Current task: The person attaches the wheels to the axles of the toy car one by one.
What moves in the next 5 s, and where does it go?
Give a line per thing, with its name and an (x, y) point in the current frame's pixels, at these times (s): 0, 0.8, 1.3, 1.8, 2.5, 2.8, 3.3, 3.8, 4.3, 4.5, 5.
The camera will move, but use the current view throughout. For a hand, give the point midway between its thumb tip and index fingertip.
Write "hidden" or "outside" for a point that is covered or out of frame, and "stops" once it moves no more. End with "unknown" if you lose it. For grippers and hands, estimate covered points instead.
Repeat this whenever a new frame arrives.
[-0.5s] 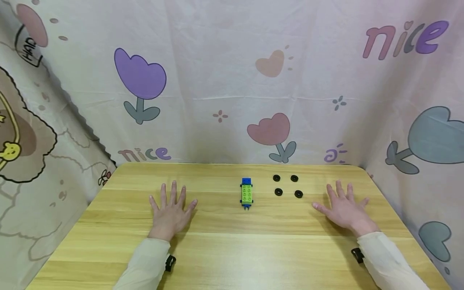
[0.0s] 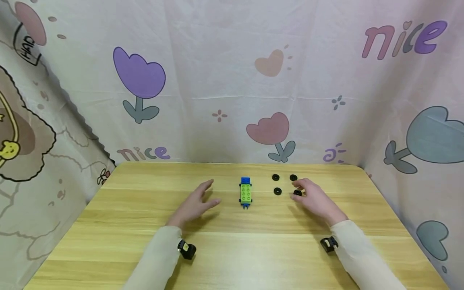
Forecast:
black toy wheel: (278, 191) (278, 191) (278, 190) (278, 190) (278, 189) (275, 188) (267, 192) (262, 198) (260, 200) stops
left hand: (211, 191) (241, 188) (243, 190) (243, 190) (244, 192) (245, 191) stops
right hand: (289, 190) (271, 190) (272, 192) (272, 192) (272, 190) (269, 190) (261, 194) (255, 203) (254, 204) stops

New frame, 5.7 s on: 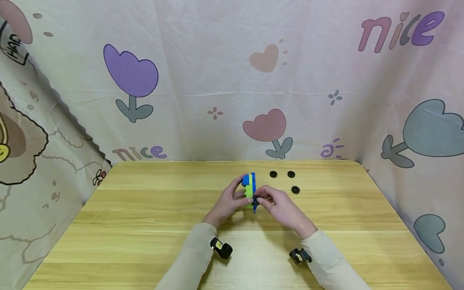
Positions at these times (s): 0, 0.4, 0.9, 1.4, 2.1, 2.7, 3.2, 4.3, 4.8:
black toy wheel: (295, 190) (295, 190) (295, 190) (295, 190) (295, 190) (295, 189) (295, 189) (291, 188) (284, 187)
right hand: (251, 199) (253, 199) (253, 197) (257, 197) (294, 185) (292, 190) (292, 192) (288, 190) (281, 189)

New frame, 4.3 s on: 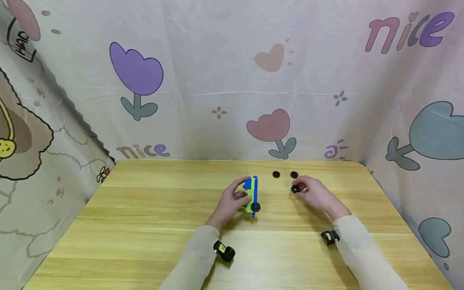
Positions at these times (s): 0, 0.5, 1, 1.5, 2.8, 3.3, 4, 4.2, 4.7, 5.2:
black toy wheel: (295, 188) (288, 187) (282, 188) (275, 185) (261, 187) stops
right hand: (292, 190) (284, 189) (278, 191) (270, 188) (256, 190) (255, 190) (255, 185) stops

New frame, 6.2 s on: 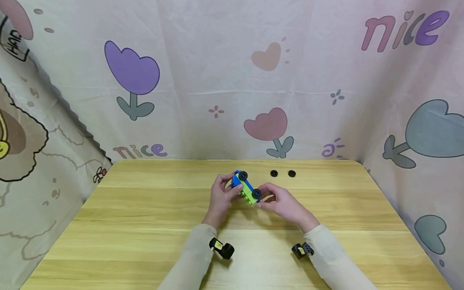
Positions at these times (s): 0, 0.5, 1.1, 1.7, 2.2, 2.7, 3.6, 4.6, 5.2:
green and blue toy brick car: (246, 188) (247, 186) (251, 185) (253, 187) (254, 187) (255, 187) (254, 196) (250, 197) (250, 198)
black toy wheel: (257, 194) (259, 186) (262, 180) (263, 180) (263, 179) hidden hidden (256, 185) (255, 185)
black toy wheel: (243, 176) (242, 173) (242, 174) (244, 178) hidden hidden (260, 206) (256, 206) (255, 206)
left hand: (234, 182) (233, 179) (235, 179) (241, 187) (243, 190) (245, 191) (248, 193) (244, 193) (244, 194)
right hand: (252, 200) (256, 197) (262, 187) (266, 185) (267, 183) (268, 179) (256, 186) (278, 179) (273, 172)

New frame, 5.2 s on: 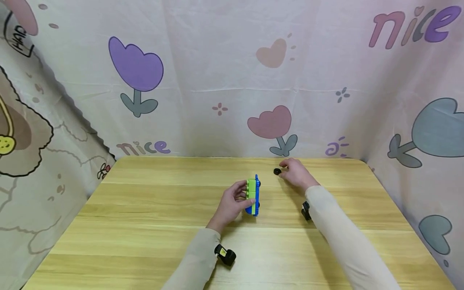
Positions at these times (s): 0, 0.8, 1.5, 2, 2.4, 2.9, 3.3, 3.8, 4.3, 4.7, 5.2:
black toy wheel: (277, 172) (277, 172) (278, 172) (279, 174) (276, 177) (275, 180) (273, 183) (268, 187) (262, 188) stops
right hand: (276, 170) (274, 173) (273, 174) (274, 176) (272, 178) (271, 181) (268, 185) (263, 189) (258, 190) (255, 191) (254, 191)

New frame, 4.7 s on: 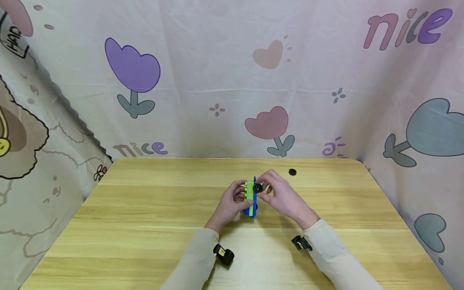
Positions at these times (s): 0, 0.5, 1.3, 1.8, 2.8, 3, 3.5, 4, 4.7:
black toy wheel: (257, 188) (256, 188) (254, 187) (254, 187) (256, 185) (256, 185) (251, 180) stops
right hand: (253, 191) (251, 191) (250, 188) (252, 188) (253, 186) (254, 185) (273, 183) (289, 177) (293, 172)

